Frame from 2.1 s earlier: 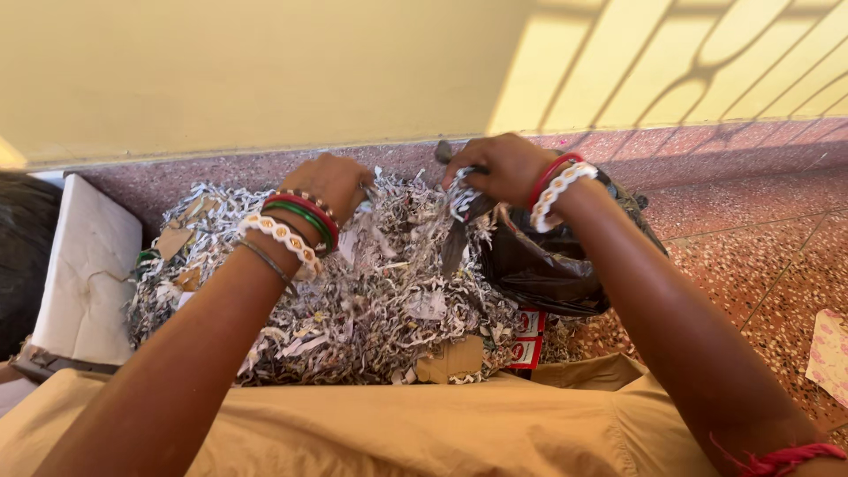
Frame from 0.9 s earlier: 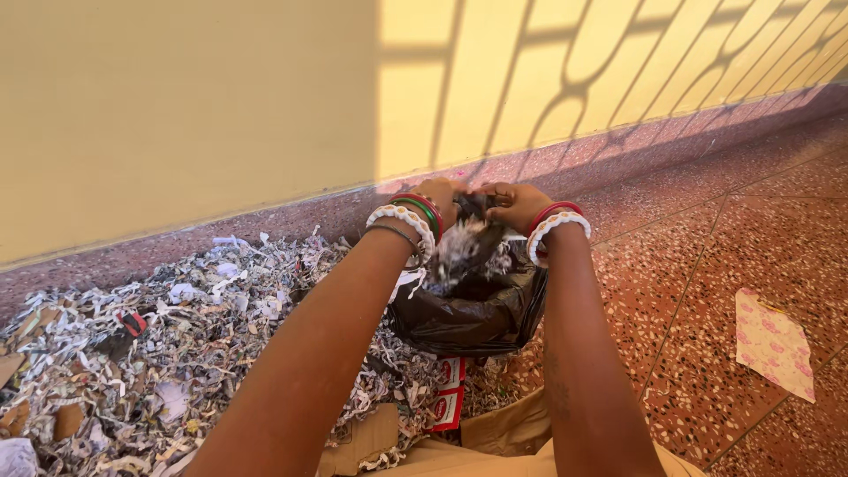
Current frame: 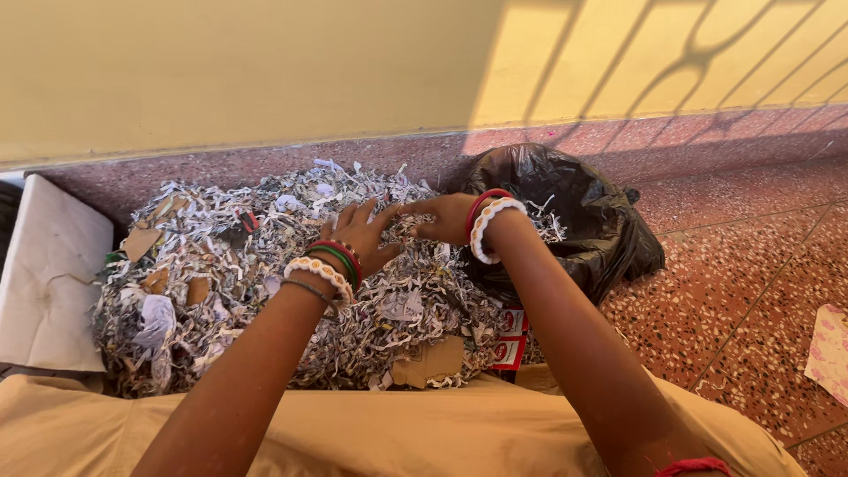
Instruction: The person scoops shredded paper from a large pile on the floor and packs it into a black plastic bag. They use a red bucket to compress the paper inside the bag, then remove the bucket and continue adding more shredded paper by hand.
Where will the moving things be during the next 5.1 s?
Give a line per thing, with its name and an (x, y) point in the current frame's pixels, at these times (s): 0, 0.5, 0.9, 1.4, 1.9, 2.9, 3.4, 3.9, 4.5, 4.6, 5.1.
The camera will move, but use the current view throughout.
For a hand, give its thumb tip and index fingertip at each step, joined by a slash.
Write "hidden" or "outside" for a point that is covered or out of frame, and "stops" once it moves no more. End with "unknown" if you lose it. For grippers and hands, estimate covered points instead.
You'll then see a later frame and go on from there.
clump of shredded paper: hidden hidden hidden (368, 274) (369, 280) (406, 215) (574, 143) (563, 226) (525, 224) stops
left hand: (399, 252)/(396, 207) (351, 299)/(351, 284) (336, 286)/(340, 276) (332, 284)/(342, 280) (332, 299)/(362, 268) (336, 186)/(353, 170) (549, 77)/(566, 52) (541, 217)/(553, 191) (405, 267)/(406, 225) (394, 277)/(394, 235) (376, 291)/(378, 258)
right hand: (418, 236)/(404, 209) (410, 291)/(389, 266) (399, 261)/(382, 249) (405, 263)/(389, 267) (410, 286)/(377, 267) (486, 189)/(460, 184) (674, 118)/(655, 104) (584, 204)/(568, 174) (429, 244)/(415, 233) (425, 263)/(409, 243) (438, 270)/(411, 254)

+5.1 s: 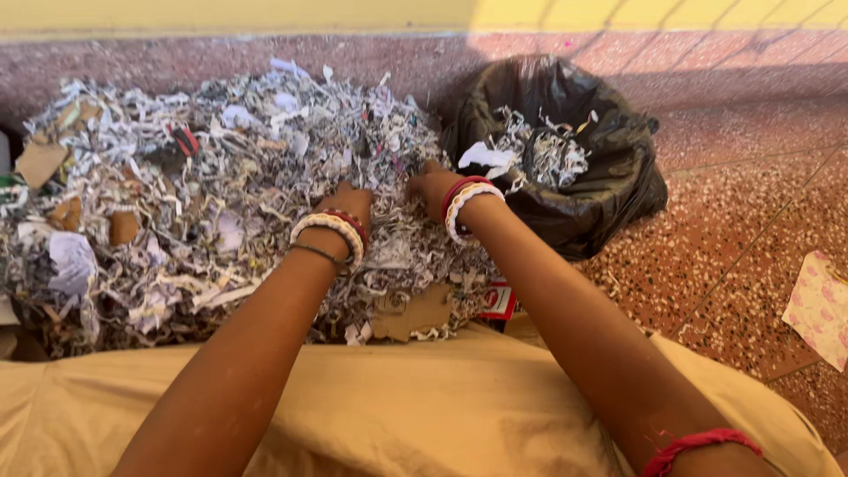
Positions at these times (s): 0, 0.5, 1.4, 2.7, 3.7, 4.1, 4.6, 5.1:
clump of shredded paper: (391, 205) (392, 207) (425, 180) (549, 166) (549, 166) (549, 166) hidden hidden
clump of shredded paper: hidden hidden hidden hidden (367, 237) (369, 212) (447, 146) (654, 85)
left hand: (373, 237)/(375, 199) (358, 236)/(361, 210) (385, 142)/(394, 133) (445, 191)/(455, 154) (338, 265)/(339, 237) (331, 222)/(339, 206) (380, 113)/(397, 92) (630, 56)/(645, 25)
right hand: (443, 214)/(412, 196) (436, 200)/(416, 187) (503, 146)/(488, 134) (468, 178)/(456, 155) (408, 235)/(394, 216) (412, 201)/(399, 181) (505, 127)/(497, 99) (683, 90)/(683, 67)

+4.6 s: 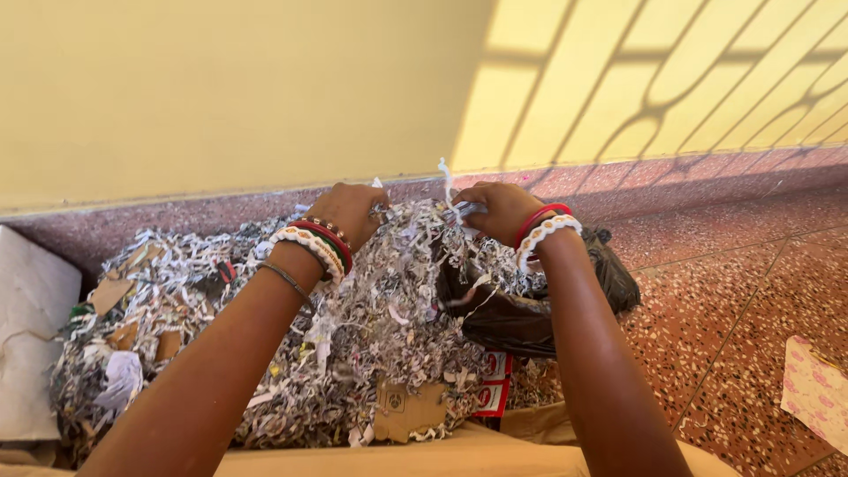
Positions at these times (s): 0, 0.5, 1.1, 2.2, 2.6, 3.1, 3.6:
clump of shredded paper: (421, 241) (562, 191) (508, 256) stops
clump of shredded paper: hidden hidden hidden (345, 332) (349, 310) (382, 257) (538, 181)
left hand: (374, 220)/(386, 206) (544, 174)/(551, 154) (467, 243)/(466, 196) (304, 363)/(327, 346) (312, 330)/(320, 329) (354, 251)/(358, 251) (512, 174)/(516, 174)
right hand: (465, 225)/(458, 206) (592, 191)/(591, 175) (484, 230)/(482, 206) (390, 329)/(361, 317) (404, 302)/(382, 305) (424, 240)/(409, 242) (583, 178)/(567, 167)

